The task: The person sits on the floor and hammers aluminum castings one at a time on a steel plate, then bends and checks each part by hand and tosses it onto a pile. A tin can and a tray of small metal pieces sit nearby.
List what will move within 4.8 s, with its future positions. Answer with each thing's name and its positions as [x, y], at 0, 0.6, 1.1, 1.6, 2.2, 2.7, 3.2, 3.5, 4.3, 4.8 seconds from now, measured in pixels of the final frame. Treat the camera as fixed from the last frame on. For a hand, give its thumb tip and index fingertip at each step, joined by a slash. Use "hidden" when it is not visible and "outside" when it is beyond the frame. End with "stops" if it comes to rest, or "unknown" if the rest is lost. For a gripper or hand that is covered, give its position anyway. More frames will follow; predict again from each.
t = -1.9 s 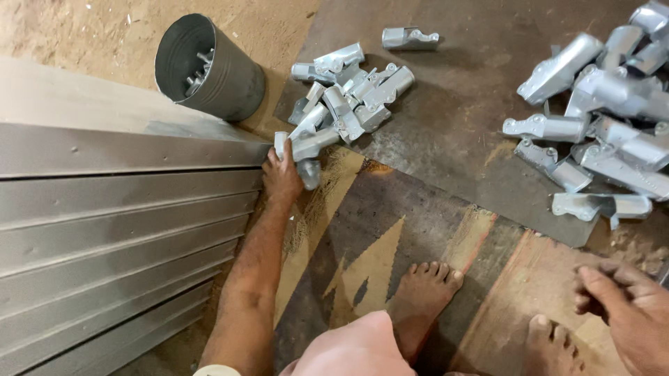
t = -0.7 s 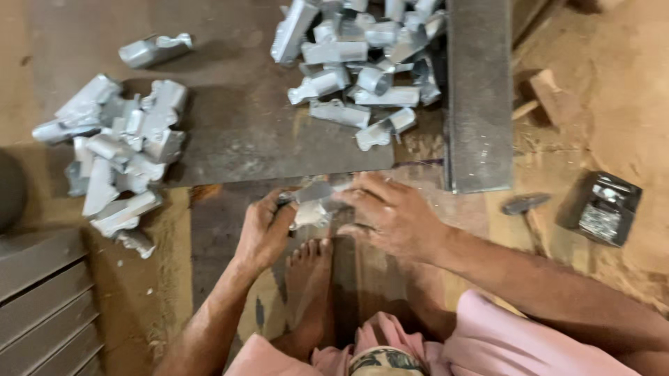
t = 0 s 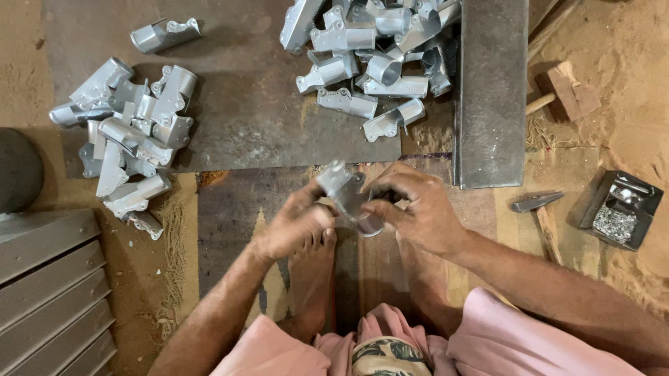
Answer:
folded silver metal bracket: [349, 197] [377, 212] hidden hidden hidden hidden hidden hidden hidden hidden
folded silver metal bracket: [138, 195] [138, 195] [138, 195] [117, 207] [301, 169] [359, 187] [394, 207] [367, 189] hidden hidden
folded silver metal bracket: [145, 222] [145, 222] [145, 222] [145, 222] [145, 222] [145, 222] [145, 222] [145, 222] [143, 206] [232, 182]
left hand: [336, 216]/[345, 181] [357, 227]/[363, 188] [308, 179]/[289, 140] [154, 204]/[151, 178] [312, 203]/[317, 181] [378, 231]/[384, 208] [367, 221]/[377, 186] [375, 214]/[374, 176] [168, 204]/[130, 211] [235, 197]/[215, 173]
right hand: [366, 208]/[366, 197] [373, 214]/[375, 219] [438, 124]/[419, 134] [403, 188]/[401, 192] [354, 206]/[355, 179] [375, 203]/[383, 196] [389, 218]/[390, 207] [382, 184]/[389, 203] [390, 198]/[389, 206] [371, 203]/[373, 203]

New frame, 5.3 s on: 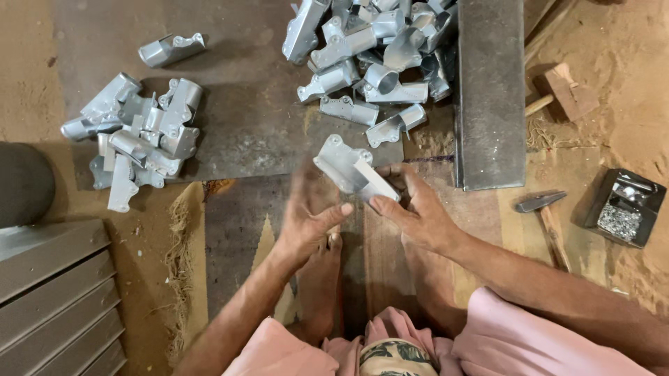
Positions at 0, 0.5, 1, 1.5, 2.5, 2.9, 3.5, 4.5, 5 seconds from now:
folded silver metal bracket: [355, 172] [352, 206] [394, 221] hidden hidden hidden hidden hidden hidden
folded silver metal bracket: [144, 154] [144, 154] [144, 154] [144, 154] [273, 136] [373, 188] [392, 197] [403, 57] [403, 57]
folded silver metal bracket: [180, 142] [180, 142] [180, 142] [180, 142] [180, 142] [180, 142] [180, 142] [197, 164] [361, 196]
left hand: [346, 210]/[321, 162] [377, 237]/[376, 209] [373, 236]/[379, 195] [343, 180]/[333, 132] [293, 181]/[293, 185] [393, 230]/[390, 198] [387, 212]/[381, 178] [221, 175]/[220, 167] [374, 232]/[378, 205]
right hand: [371, 205]/[373, 179] [371, 221]/[374, 202] [384, 231]/[383, 213] [421, 148]/[409, 153] [392, 199]/[392, 193] [387, 206]/[394, 195] [406, 200]/[402, 198] [400, 177]/[399, 180] [371, 209]/[374, 190]

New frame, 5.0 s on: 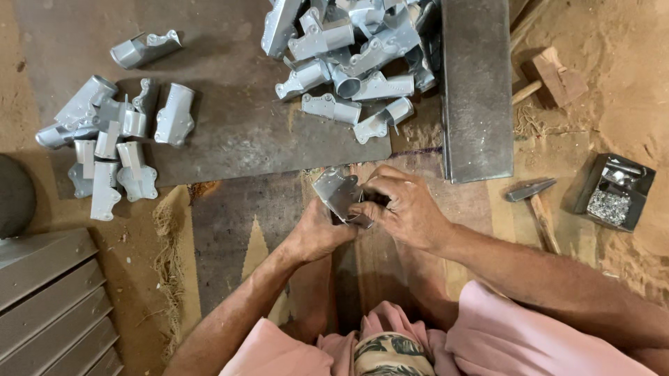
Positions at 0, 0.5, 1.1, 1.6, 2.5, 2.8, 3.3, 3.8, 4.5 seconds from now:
folded silver metal bracket: [342, 196] [371, 209] [366, 83] hidden hidden hidden hidden hidden hidden
folded silver metal bracket: [175, 113] [175, 113] [175, 113] [173, 113] [340, 185] [349, 201] [368, 188] [394, 210] [399, 4]
left hand: [360, 230]/[364, 202] [352, 223]/[353, 185] [303, 150]/[274, 113] [209, 141]/[169, 122] [318, 185]/[334, 163] [331, 197]/[347, 179] [343, 211]/[351, 167] [355, 217]/[378, 174] [286, 162]/[273, 122]
right hand: [356, 207]/[358, 188] [369, 214]/[373, 208] [403, 115]/[394, 127] [425, 162]/[420, 175] [366, 202]/[362, 174] [366, 217]/[368, 190] [380, 207]/[373, 182] [387, 211]/[376, 209] [433, 37]/[416, 67]

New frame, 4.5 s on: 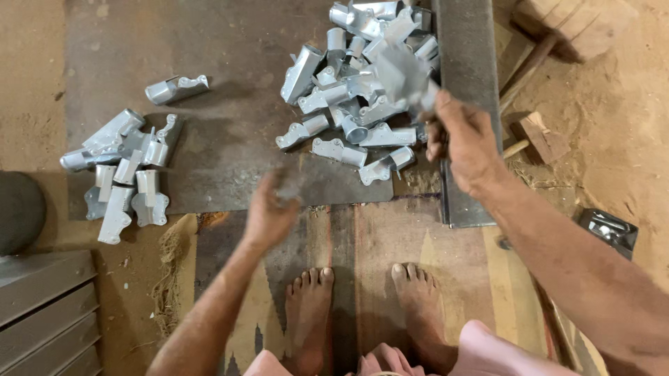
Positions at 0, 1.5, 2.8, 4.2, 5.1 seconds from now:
folded silver metal bracket: [149, 197] [348, 258] [388, 246] [284, 47] [284, 47]
folded silver metal bracket: [161, 142] [161, 142] [161, 142] [351, 200] [350, 230]
left hand: [295, 200]/[287, 163] [346, 250]/[336, 229] [371, 266]/[376, 224] [319, 212]/[331, 193] [348, 252]/[342, 212]
right hand: [434, 104]/[419, 126] [367, 266]/[367, 242] [386, 247]/[386, 249] [389, 202]/[378, 190] [368, 231]/[372, 212]

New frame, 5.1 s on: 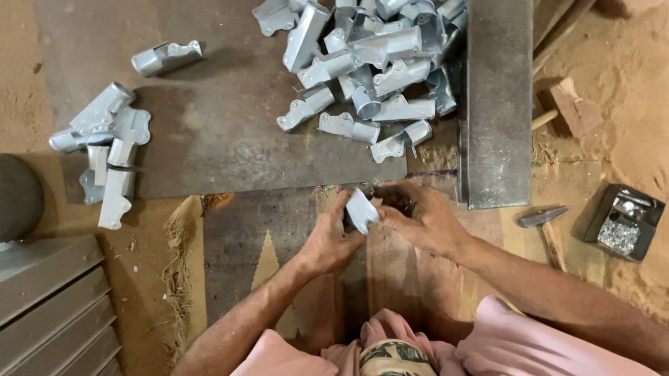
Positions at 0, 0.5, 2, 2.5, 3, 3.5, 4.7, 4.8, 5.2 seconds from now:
folded silver metal bracket: [362, 210] [391, 220] hidden hidden hidden hidden hidden hidden hidden
folded silver metal bracket: [166, 57] [166, 57] [325, 142] [377, 187] [411, 210] [385, 181] [328, 40] stops
folded silver metal bracket: [116, 198] [116, 198] [116, 198] [116, 198] [116, 198] [116, 198] [135, 194] [137, 182] [299, 124]
left hand: [361, 235]/[353, 192] [385, 234]/[378, 197] [331, 179]/[315, 154] [394, 225]/[375, 190] [376, 227]/[382, 190] [396, 221]/[386, 182] [160, 201]/[125, 188] [159, 192]/[123, 174] [291, 163]/[276, 138]
right hand: [383, 214]/[386, 193] [392, 219]/[388, 216] [390, 186]/[392, 181] [392, 200]/[394, 193] [409, 234]/[405, 200] [405, 187]/[405, 213] [419, 163]/[417, 161] [422, 167]/[420, 166] [376, 190]/[376, 171]

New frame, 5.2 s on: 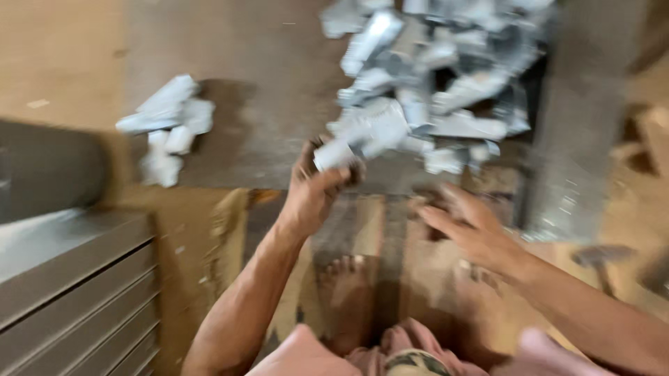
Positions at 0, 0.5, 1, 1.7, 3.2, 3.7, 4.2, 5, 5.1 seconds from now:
folded silver metal bracket: [361, 136] [422, 199] [435, 214] [444, 206] [446, 79] stops
folded silver metal bracket: [189, 125] [189, 125] [189, 125] [189, 125] [391, 208] [425, 232] [428, 229] hidden hidden
folded silver metal bracket: [160, 159] [160, 159] [160, 159] [160, 159] [160, 159] [160, 159] [160, 159] [165, 141] [199, 178]
left hand: [346, 173]/[333, 145] [428, 238]/[425, 212] [423, 233]/[415, 190] [434, 240]/[427, 193] [432, 251]/[430, 212] [409, 237]/[417, 205] [428, 247]/[421, 208] [185, 152]/[148, 133] [198, 166]/[180, 146]
right hand: [429, 211]/[429, 189] [443, 212]/[448, 191] [443, 224]/[444, 218] [451, 220]/[453, 228] [418, 231]/[427, 209] [433, 241]/[429, 213] [439, 230]/[430, 242] [491, 201]/[483, 210] [482, 210]/[478, 217]

